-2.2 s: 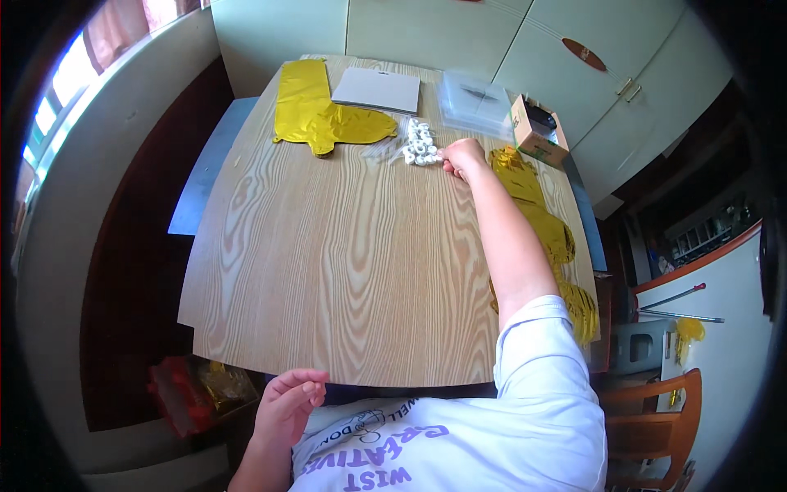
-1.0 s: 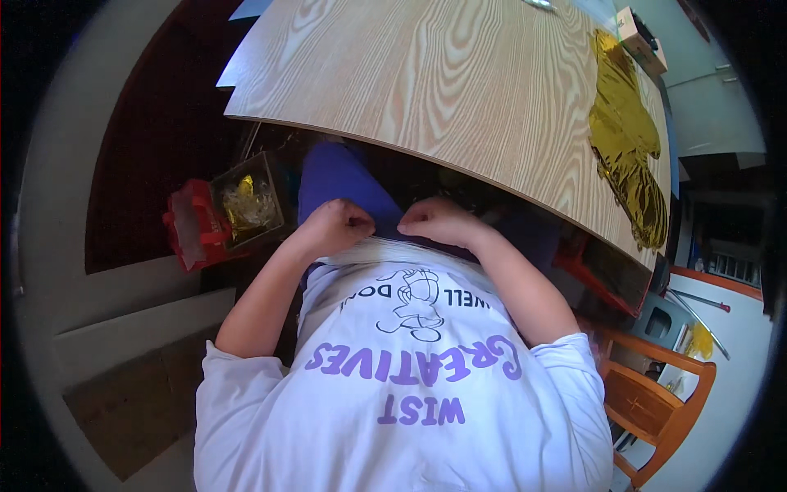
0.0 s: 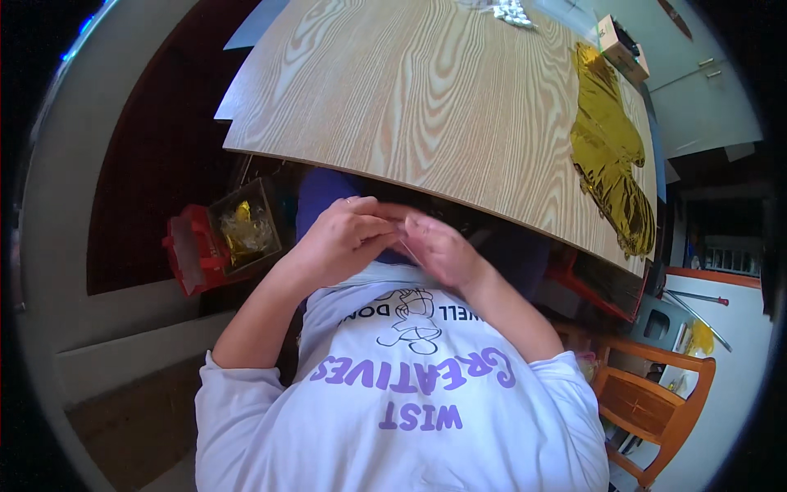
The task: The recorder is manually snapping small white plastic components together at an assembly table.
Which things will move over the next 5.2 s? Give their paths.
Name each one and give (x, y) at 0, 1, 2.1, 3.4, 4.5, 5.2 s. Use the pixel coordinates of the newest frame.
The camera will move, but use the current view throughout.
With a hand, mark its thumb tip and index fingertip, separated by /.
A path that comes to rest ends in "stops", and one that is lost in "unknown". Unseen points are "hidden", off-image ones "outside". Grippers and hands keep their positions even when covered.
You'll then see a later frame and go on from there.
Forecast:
white ribbon wound into a small coil: (350, 322) (482, 212) (422, 213) (439, 185) (431, 186) (432, 175)
left hand: (389, 239)/(392, 229) (384, 204)/(391, 193) (429, 265)/(444, 263) (426, 209)/(434, 197) (431, 211)/(445, 196) (423, 197)/(430, 184)
right hand: (408, 215)/(378, 215) (416, 293)/(418, 290) (452, 231)/(456, 228) (448, 263)/(458, 262) (446, 245)/(455, 246) (452, 260)/(460, 261)

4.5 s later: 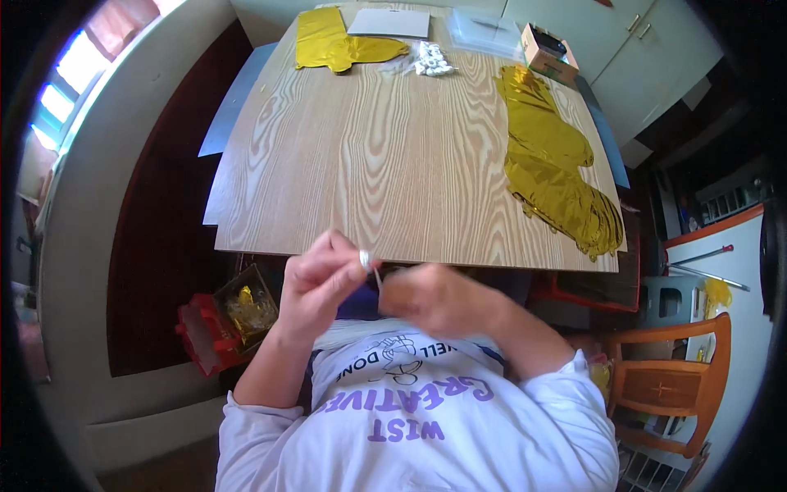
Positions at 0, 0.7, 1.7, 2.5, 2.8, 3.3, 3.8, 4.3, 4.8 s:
white ribbon wound into a small coil: (368, 261) (370, 250) (415, 289) (369, 232) (366, 239) (376, 242) (397, 262) (397, 269) (405, 266)
left hand: (371, 280)/(380, 266) (370, 268)/(373, 256) (403, 290)/(412, 279) (369, 245)/(382, 239) (372, 252)/(387, 244) (371, 250)/(386, 239) (400, 273)/(403, 268) (390, 274)/(398, 276) (398, 266)/(404, 268)
right hand: (389, 304)/(400, 302) (393, 315)/(406, 313) (401, 257)/(412, 260) (385, 305)/(398, 297) (387, 278)/(397, 276) (386, 258)/(388, 269) (402, 258)/(421, 262) (427, 269)/(424, 253) (415, 275)/(414, 257)

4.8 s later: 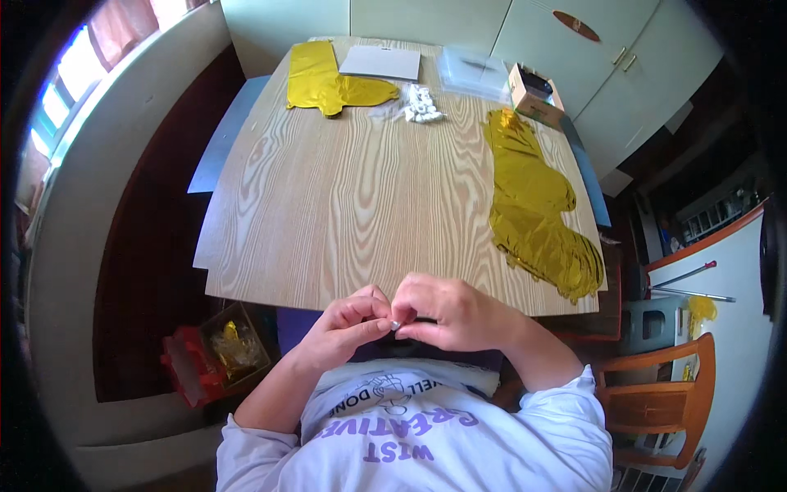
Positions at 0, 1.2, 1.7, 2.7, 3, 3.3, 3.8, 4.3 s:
white ribbon wound into a small coil: (395, 325) (435, 122) stops
left hand: (388, 324)/(393, 325) (338, 331)/(346, 325) (341, 356)/(339, 351) (344, 360)/(343, 357) (364, 359)/(361, 353) (370, 378)/(374, 373) (345, 372)/(351, 375) (373, 393)/(381, 385)
right hand: (404, 334)/(404, 318) (474, 203)/(480, 205) (413, 354)/(414, 351) (373, 359)/(374, 358) (371, 352)/(374, 350) (384, 363)/(354, 340) (376, 370)/(376, 364) (383, 359)/(388, 356)

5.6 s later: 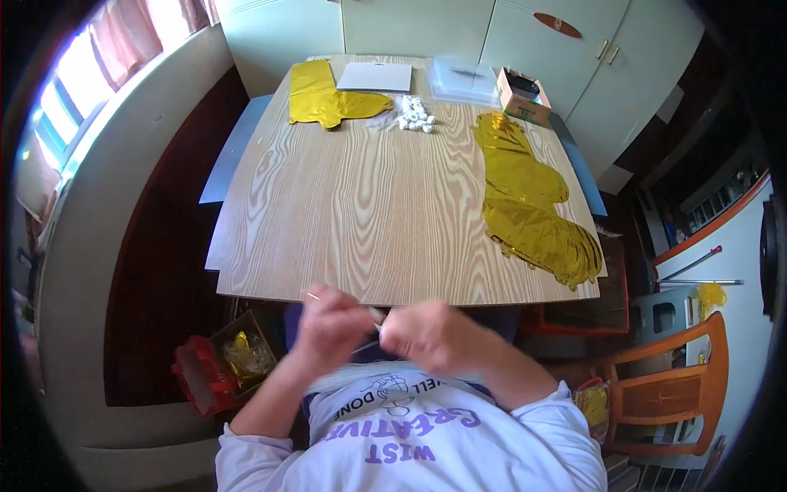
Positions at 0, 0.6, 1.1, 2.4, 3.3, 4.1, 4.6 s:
white ribbon wound into a small coil: (375, 316) (364, 315) (344, 308) (367, 306) (371, 295) (394, 317) (366, 282)
left hand: (368, 331)/(373, 322) (359, 325)/(363, 319) (360, 330)/(365, 324) (365, 316)/(370, 311) (365, 304)/(370, 297) (380, 317)/(389, 311) (362, 295)/(372, 281)
right hand: (381, 343)/(392, 344) (381, 355)/(391, 351) (379, 350)/(387, 347) (373, 343)/(384, 346) (370, 342)/(381, 342) (381, 291)/(393, 294) (371, 304)/(381, 304)

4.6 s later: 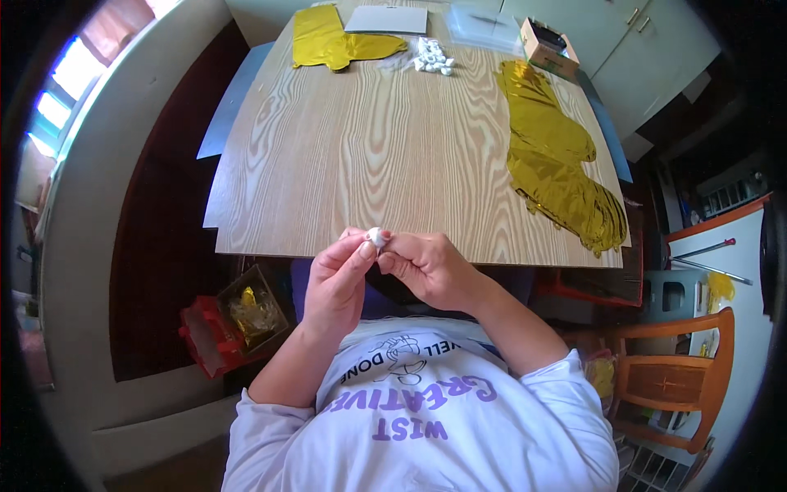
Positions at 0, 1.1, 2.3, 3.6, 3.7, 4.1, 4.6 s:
white ribbon wound into a small coil: (375, 237) (408, 264) (419, 277) (464, 103) (468, 83) (452, 73) hidden
left hand: (371, 252)/(382, 236) (404, 291)/(410, 268) (421, 283)/(420, 281) (383, 261)/(398, 243) (382, 276)/(394, 261) (365, 293)/(375, 280) (352, 310)/(354, 300)
right hand: (381, 262)/(392, 262) (417, 275)/(429, 270) (424, 274)/(424, 270) (461, 104)/(467, 103) (464, 82)/(468, 82) (454, 68)/(455, 71) (477, 283)/(475, 278)

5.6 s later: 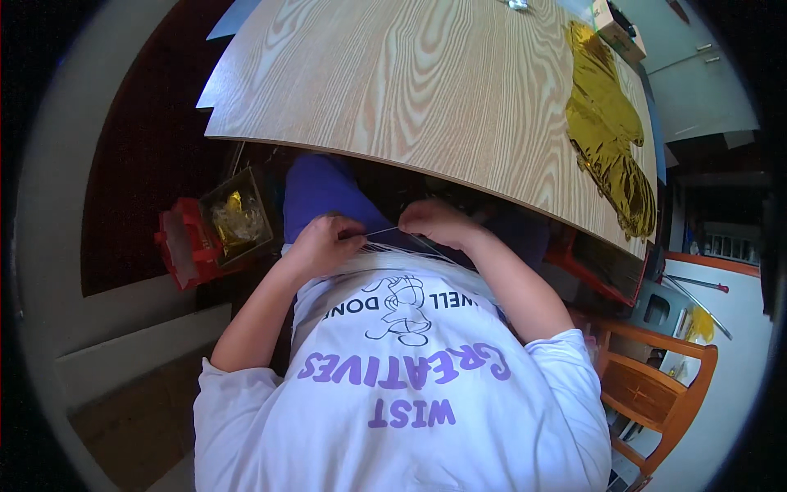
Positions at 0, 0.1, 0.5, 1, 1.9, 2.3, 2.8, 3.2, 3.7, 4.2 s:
white ribbon wound into a small coil: (382, 230) (388, 228) (389, 218) (393, 194) (446, 242) (395, 161) (442, 216) (397, 132) (413, 160) (449, 225)
left hand: (363, 244)/(361, 230) (376, 236)/(374, 223) (405, 230)/(410, 218) (364, 179)/(381, 179) (412, 240)/(428, 242) (400, 203)/(418, 193) (412, 215)/(434, 205) (396, 173)/(407, 158) (418, 203)/(434, 191) (427, 223)/(439, 215)
right hand: (400, 231)/(402, 232) (399, 226)/(399, 227) (435, 205)/(391, 188) (399, 234)/(396, 230) (441, 232)/(441, 230) (429, 215)/(437, 216) (443, 187)/(454, 196) (426, 224)/(438, 228) (446, 199)/(451, 210) (453, 182)/(458, 195)

